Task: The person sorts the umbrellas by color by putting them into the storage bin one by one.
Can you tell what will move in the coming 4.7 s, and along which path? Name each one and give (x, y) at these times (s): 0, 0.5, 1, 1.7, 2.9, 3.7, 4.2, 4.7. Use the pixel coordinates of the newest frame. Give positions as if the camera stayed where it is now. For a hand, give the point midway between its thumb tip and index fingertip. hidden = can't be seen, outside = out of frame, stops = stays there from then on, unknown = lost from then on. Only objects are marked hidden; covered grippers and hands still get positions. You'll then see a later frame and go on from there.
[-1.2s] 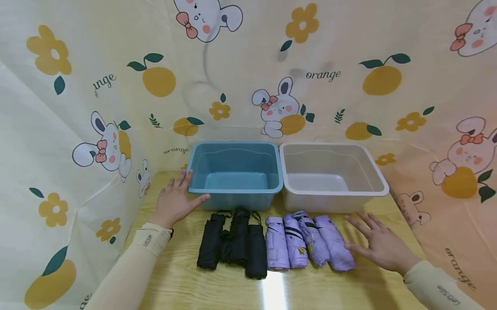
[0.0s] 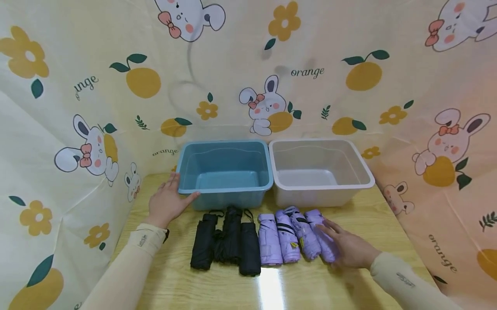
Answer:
purple folded umbrella: (322, 236) (322, 237) (321, 236) (324, 236) (339, 225) (318, 169) (305, 159) (300, 164)
right hand: (328, 245) (326, 243) (325, 243) (329, 242) (346, 235) (323, 177) (308, 165) (302, 167)

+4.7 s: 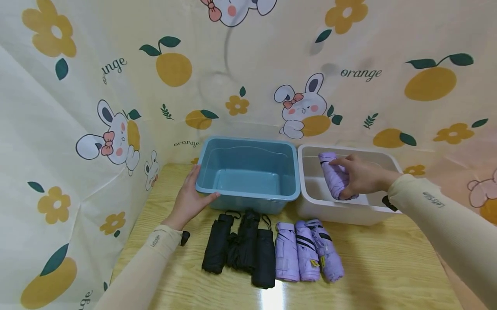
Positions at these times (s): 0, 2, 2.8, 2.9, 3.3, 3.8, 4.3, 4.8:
purple folded umbrella: (336, 177) (307, 179) (313, 186) stops
right hand: (338, 180) (313, 195) (321, 184) (325, 183) (340, 214) (335, 254) (329, 256) (327, 255)

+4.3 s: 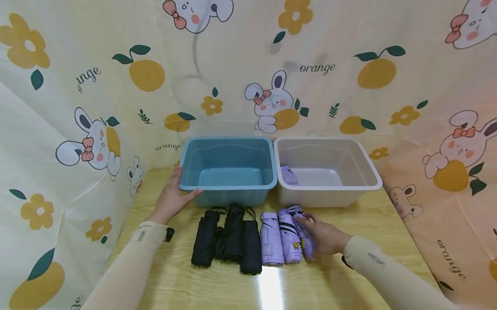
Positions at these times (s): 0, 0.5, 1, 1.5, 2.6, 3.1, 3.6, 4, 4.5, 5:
purple folded umbrella with yellow tag: (305, 235) (304, 235) (304, 234) (305, 234) (327, 232) (336, 218) (345, 194) (339, 181) (334, 163) (327, 155)
right hand: (307, 238) (305, 238) (307, 239) (308, 241) (331, 241) (341, 227) (349, 203) (343, 189) (337, 171) (329, 163)

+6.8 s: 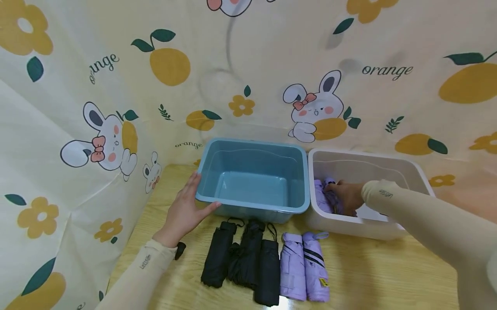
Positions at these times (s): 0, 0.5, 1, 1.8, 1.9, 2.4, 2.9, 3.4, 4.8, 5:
right hand: (338, 206) (340, 206) (349, 202) (368, 248) (362, 263) (346, 287) (337, 287) (325, 283) (318, 276) (318, 275)

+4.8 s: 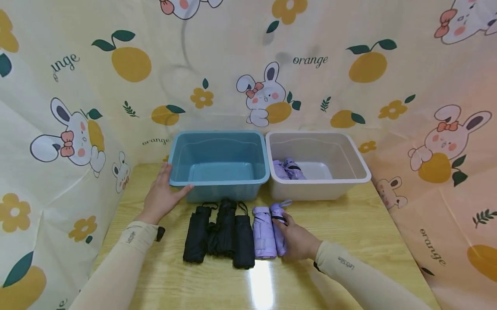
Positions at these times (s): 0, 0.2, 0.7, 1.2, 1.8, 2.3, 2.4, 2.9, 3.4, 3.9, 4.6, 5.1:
purple folded umbrella with black stripes: (280, 230) (280, 230) (280, 230) (285, 229) (297, 231) (314, 213) (318, 207) (330, 181) (324, 160) (321, 157) (312, 165) (304, 169)
right hand: (283, 237) (282, 236) (284, 236) (289, 237) (302, 240) (318, 225) (322, 219) (334, 192) (329, 170) (321, 164) (314, 171) (309, 174)

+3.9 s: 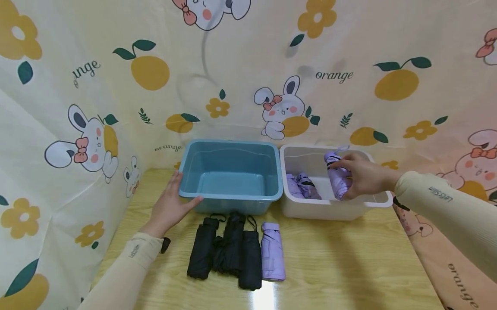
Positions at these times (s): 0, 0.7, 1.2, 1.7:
purple folded umbrella with black stripes: (339, 176) (328, 182) (319, 185) hidden
right hand: (340, 184) (330, 189) (325, 191) unknown

